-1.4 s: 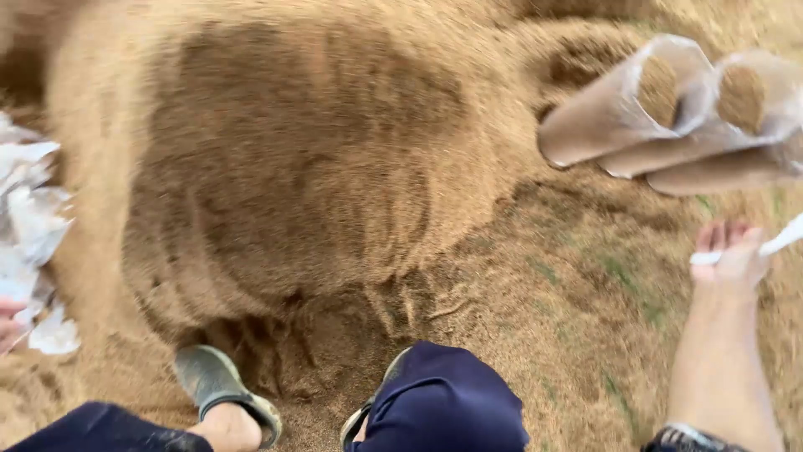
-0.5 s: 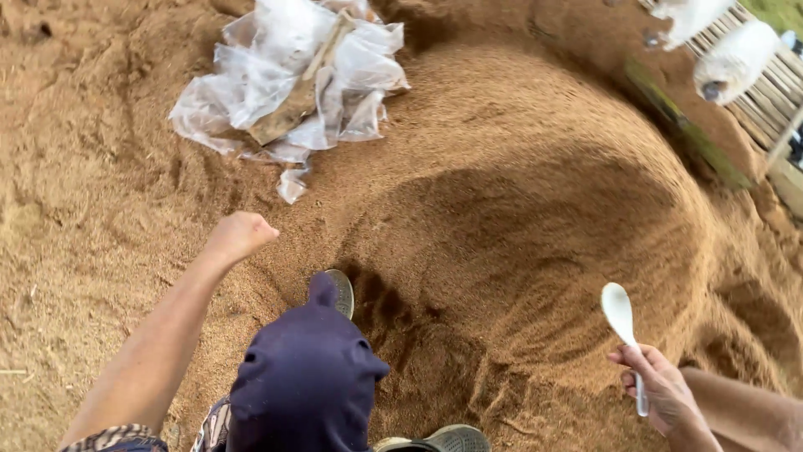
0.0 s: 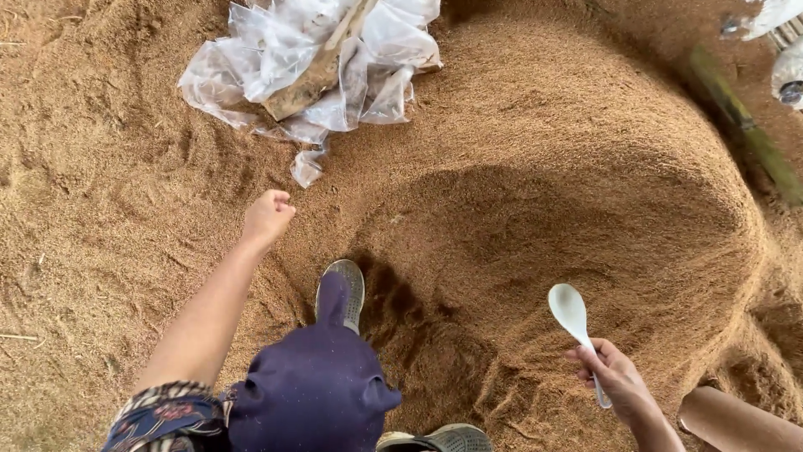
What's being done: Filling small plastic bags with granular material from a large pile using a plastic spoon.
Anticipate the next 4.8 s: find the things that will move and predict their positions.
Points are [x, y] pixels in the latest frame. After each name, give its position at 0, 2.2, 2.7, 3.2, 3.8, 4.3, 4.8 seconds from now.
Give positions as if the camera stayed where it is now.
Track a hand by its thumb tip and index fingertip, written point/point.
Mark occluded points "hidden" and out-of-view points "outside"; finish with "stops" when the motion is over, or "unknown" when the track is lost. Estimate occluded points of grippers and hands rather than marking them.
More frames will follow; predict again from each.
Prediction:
white plastic spoon: [578, 331] hidden [563, 359] [579, 298] [578, 235] [651, 265] [651, 265]
clear plastic bag: hidden [369, 37] hidden hidden [570, 173] [604, 221] [619, 274]
left hand: [289, 213]/[287, 199] [433, 30]/[426, 36] unknown

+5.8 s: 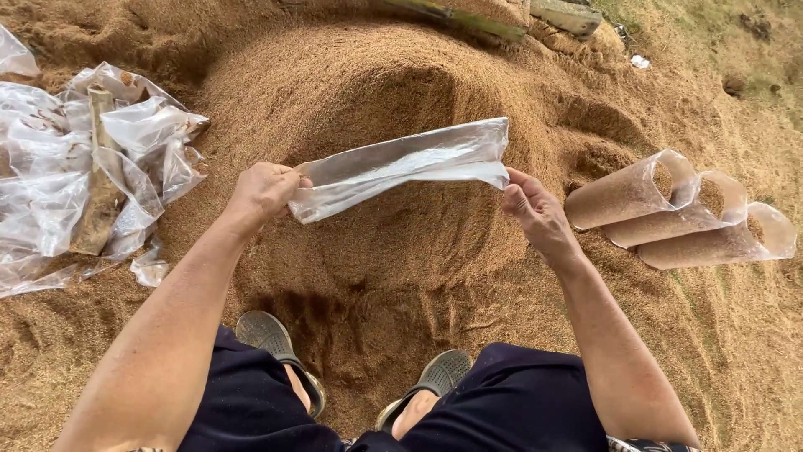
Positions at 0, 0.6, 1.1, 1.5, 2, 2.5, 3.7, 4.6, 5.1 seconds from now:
clear plastic bag: [401, 166] [400, 179] [404, 183] [419, 192] [414, 190] [431, 249] [461, 292] [353, 314] [350, 318]
left hand: [295, 186]/[310, 189] [281, 178]/[286, 184] [284, 145]/[282, 150] [314, 169]/[314, 155] [289, 164]/[311, 142] [299, 195]/[317, 153] [352, 223]/[362, 216] [354, 300]/[362, 297] [318, 311]/[329, 291]
right hand: [510, 183]/[499, 170] [497, 198]/[497, 206] [509, 196]/[506, 204] [524, 180]/[519, 183] [545, 166]/[505, 182] [430, 218]/[403, 216] [366, 268]/[378, 263] [382, 324]/[377, 326] [404, 177]/[395, 167]

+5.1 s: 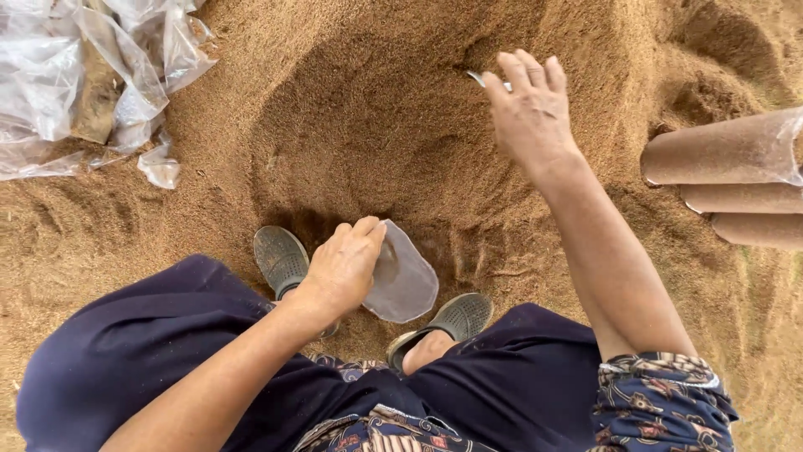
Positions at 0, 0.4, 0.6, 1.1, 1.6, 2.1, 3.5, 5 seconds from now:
white plastic spoon: [482, 80] [495, 89] [504, 72] [397, 239] [403, 205] [467, 193] [458, 230] [459, 261]
clear plastic bag: [397, 272] [393, 258] [380, 245] [293, 179] [325, 200] [387, 211] [394, 201] [384, 201]
left hand: [361, 258]/[377, 235] [357, 247]/[381, 216] [330, 236]/[364, 200] [230, 204]/[240, 138] [264, 227]/[275, 170] [340, 224]/[351, 194] [356, 215]/[359, 175] [348, 207]/[350, 162]
right hand: [502, 106]/[492, 87] [523, 115]/[521, 107] [543, 102]/[544, 108] [414, 241]/[416, 246] [406, 213]/[403, 211] [468, 191]/[465, 188] [464, 239]/[461, 240] [462, 265]/[461, 266]

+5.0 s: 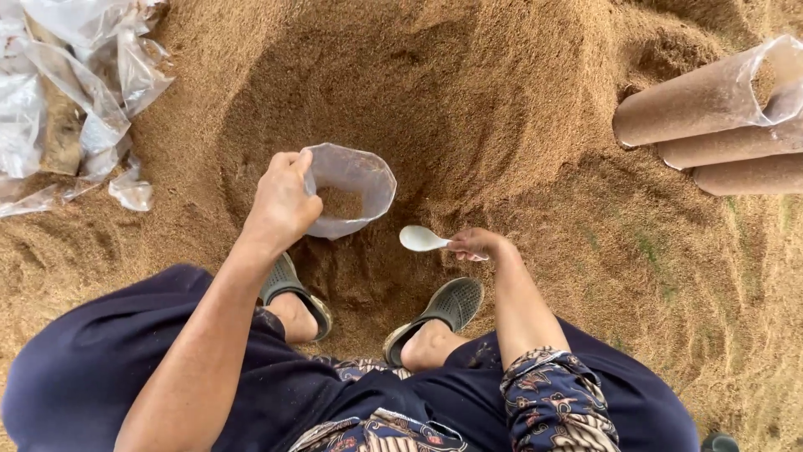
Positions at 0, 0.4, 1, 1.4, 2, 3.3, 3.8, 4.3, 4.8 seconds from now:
white plastic spoon: [435, 242] [469, 180] [433, 153] [381, 196] [413, 220] [391, 175] [428, 211] [468, 144] [412, 173]
clear plastic bag: [346, 191] [355, 186] [360, 203] [356, 208] [357, 193] [356, 202] [354, 190] [355, 193] [360, 204]
left hand: [309, 201]/[307, 156] [318, 202]/[314, 153] [324, 209]/[321, 164] [318, 211]/[321, 166] [319, 210]/[315, 161] [322, 210]/[319, 164] [319, 210]/[315, 160] [320, 207]/[317, 159] [324, 209]/[324, 161]
right hand: [448, 247]/[448, 248] [466, 184]/[466, 181] [446, 167]/[445, 153] [419, 188]/[422, 209] [428, 221]/[427, 222] [426, 170]/[421, 184] [450, 213]/[446, 211] [473, 154]/[473, 144] [436, 174]/[426, 177]

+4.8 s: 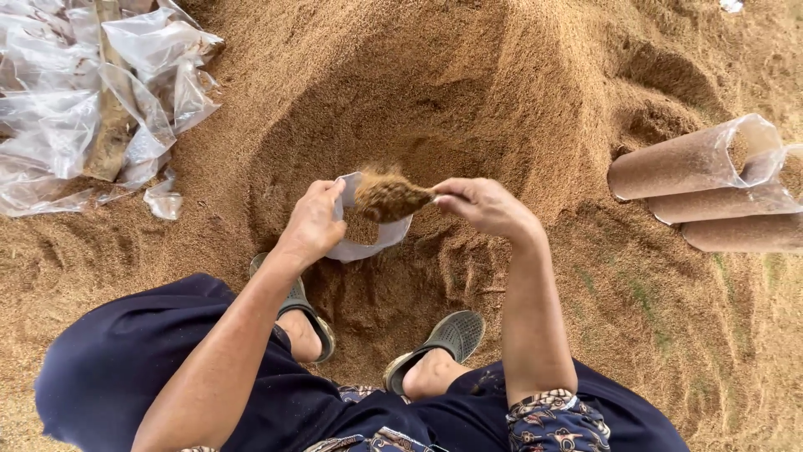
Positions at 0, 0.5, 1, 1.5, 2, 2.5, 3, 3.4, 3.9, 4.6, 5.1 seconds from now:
white plastic spoon: [420, 196] [456, 203] [484, 214] [458, 168] [391, 209] [407, 269] [448, 188] [441, 172] [400, 198] [468, 194] [453, 164]
clear plastic bag: [370, 223] [370, 213] [371, 210] [369, 217] [369, 221] [361, 212] [366, 207] stops
left hand: [338, 225]/[342, 184] [336, 224]/[339, 182] [339, 220]/[340, 181] [334, 223]/[338, 183] [328, 222]/[335, 184] [322, 217]/[326, 178] [328, 212]/[332, 175] [333, 218]/[336, 179] stops
right hand: [441, 197]/[432, 201] [478, 210]/[469, 211] [483, 221]/[486, 214] [468, 181]/[467, 169] [426, 198]/[419, 207] [423, 264]/[423, 263] [456, 198]/[454, 189] [457, 183]/[452, 171] [439, 191]/[431, 198] [471, 198]/[473, 194] [465, 173]/[464, 162]

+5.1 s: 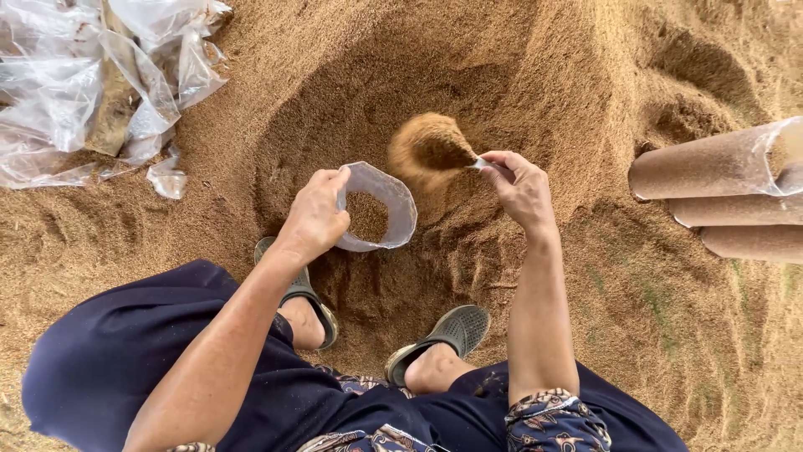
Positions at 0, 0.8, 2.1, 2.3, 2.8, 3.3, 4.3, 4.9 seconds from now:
white plastic spoon: [470, 161] [534, 150] [469, 174] [434, 192] [529, 203] [491, 240] [409, 179] [510, 261]
clear plastic bag: [375, 208] [371, 213] [375, 216] [376, 229] [372, 218] [381, 219] [372, 228] [367, 221]
right hand: [483, 172]/[483, 160] [531, 177]/[537, 168] [483, 193]/[475, 169] [458, 207]/[440, 182] [503, 224]/[520, 218] [485, 236]/[497, 228] [449, 202]/[429, 184] [521, 265]/[522, 266]

